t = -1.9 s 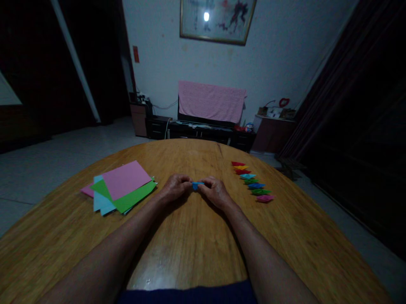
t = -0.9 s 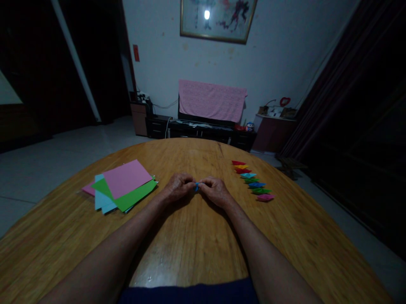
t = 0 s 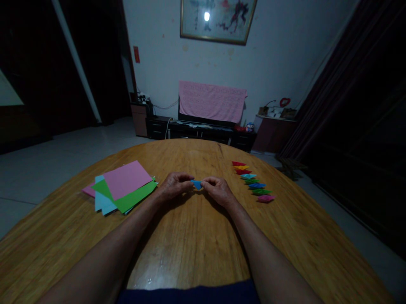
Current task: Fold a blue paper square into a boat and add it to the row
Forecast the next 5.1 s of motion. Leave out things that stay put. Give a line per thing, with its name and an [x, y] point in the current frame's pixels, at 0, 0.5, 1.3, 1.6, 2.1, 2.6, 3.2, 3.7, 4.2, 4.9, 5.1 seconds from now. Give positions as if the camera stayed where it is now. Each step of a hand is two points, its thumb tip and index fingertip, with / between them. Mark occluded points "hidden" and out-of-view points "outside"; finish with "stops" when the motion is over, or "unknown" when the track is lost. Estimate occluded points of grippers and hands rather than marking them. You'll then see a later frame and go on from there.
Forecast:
right hand: [202, 183]/[201, 185] [199, 183]/[197, 185] [197, 182]/[194, 182] [197, 182]/[193, 183] [197, 182]/[195, 183] [200, 179]/[198, 179] [199, 180]/[196, 178] [197, 179]/[196, 178] [196, 180]/[195, 181] stops

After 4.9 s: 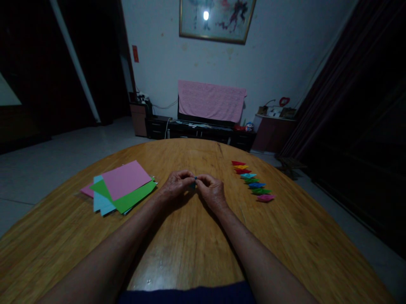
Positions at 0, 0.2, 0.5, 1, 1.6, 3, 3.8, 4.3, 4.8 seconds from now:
blue folded origami paper: [194, 183] [193, 183] [194, 184] [194, 184] [195, 184] [197, 175] [196, 173] [196, 171] [195, 176]
left hand: [197, 181]/[195, 180] [197, 182]/[195, 181] [197, 181]/[195, 180] [197, 182]/[195, 181] [197, 181]/[195, 181] [198, 180]/[194, 179] [196, 176]/[193, 171] [195, 174]/[196, 171] [197, 176]/[195, 174]
right hand: [196, 179]/[195, 180] [196, 180]/[194, 181] [196, 180]/[194, 181] [196, 180]/[194, 181] [197, 180]/[195, 181] [203, 174]/[203, 175] [203, 176]/[200, 174] [201, 180]/[194, 177] [205, 177]/[199, 173]

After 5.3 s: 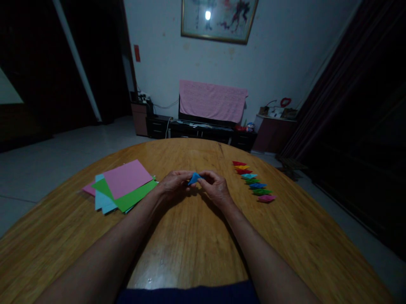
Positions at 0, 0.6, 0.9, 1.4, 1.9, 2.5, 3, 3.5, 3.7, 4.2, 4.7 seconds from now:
left hand: [195, 175]/[196, 179] [197, 177]/[195, 181] [197, 177]/[195, 182] [198, 181]/[196, 186] [199, 185]/[198, 185] [198, 185]/[197, 185] [199, 183]/[196, 185] [196, 182]/[193, 184] [195, 184]/[193, 185] [194, 182]/[190, 182] [194, 180]/[191, 181]

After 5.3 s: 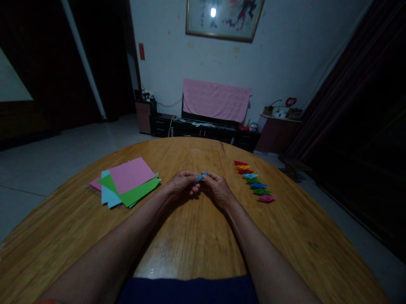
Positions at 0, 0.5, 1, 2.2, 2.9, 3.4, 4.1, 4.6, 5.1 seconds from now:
blue folded origami paper: [201, 177] [202, 178] [200, 181] [200, 181] [197, 188] [195, 190] [197, 189] [195, 186] [193, 186]
left hand: [202, 178]/[200, 181] [205, 183]/[204, 182] [201, 186]/[201, 186] [197, 184]/[202, 182] [192, 186]/[194, 186] [189, 188]/[194, 188] [194, 190]/[194, 189] [194, 190]/[193, 185] [194, 190]/[190, 191]
right hand: [202, 176]/[202, 174] [201, 177]/[199, 175] [199, 180]/[197, 180] [201, 183]/[198, 180] [199, 186]/[198, 185] [199, 190]/[193, 189] [200, 190]/[196, 189] [199, 191]/[197, 187] [195, 187]/[194, 188]

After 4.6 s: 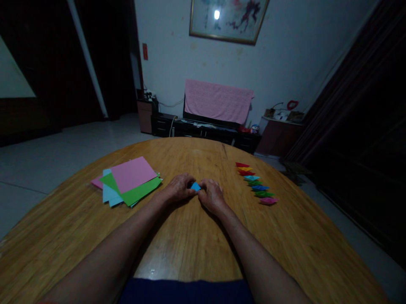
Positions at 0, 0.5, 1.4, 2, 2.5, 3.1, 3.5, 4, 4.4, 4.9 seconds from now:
left hand: [195, 191]/[195, 185] [196, 190]/[191, 192] [199, 184]/[194, 191] [198, 185]/[193, 190] [199, 186]/[194, 192] [196, 184]/[197, 188] [199, 184]/[198, 190] [197, 184]/[198, 189] [196, 184]/[197, 187] [194, 182]/[198, 183]
right hand: [200, 191]/[198, 188] [197, 187]/[195, 189] [198, 189]/[196, 182] [197, 191]/[196, 184] [200, 187]/[197, 188] [201, 184]/[198, 184] [202, 182]/[200, 187] stops

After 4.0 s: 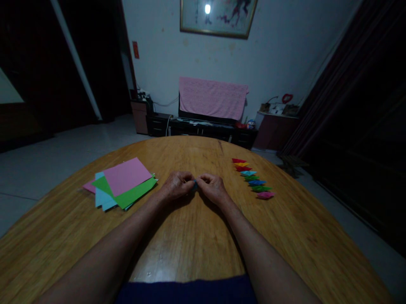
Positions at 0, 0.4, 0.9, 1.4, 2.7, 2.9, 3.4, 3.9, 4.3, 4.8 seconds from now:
left hand: [193, 183]/[194, 187] [192, 182]/[193, 185] [190, 181]/[193, 181] [191, 178]/[193, 178] [192, 178]/[193, 175] [193, 178]/[194, 176] [197, 177]/[196, 175] [192, 183]/[199, 172] stops
right hand: [197, 179]/[196, 184] [198, 179]/[196, 183] [200, 178]/[198, 182] [203, 178]/[197, 178] [193, 181]/[195, 179] [195, 180]/[196, 180] [198, 177]/[197, 176] [198, 178]/[196, 174] stops

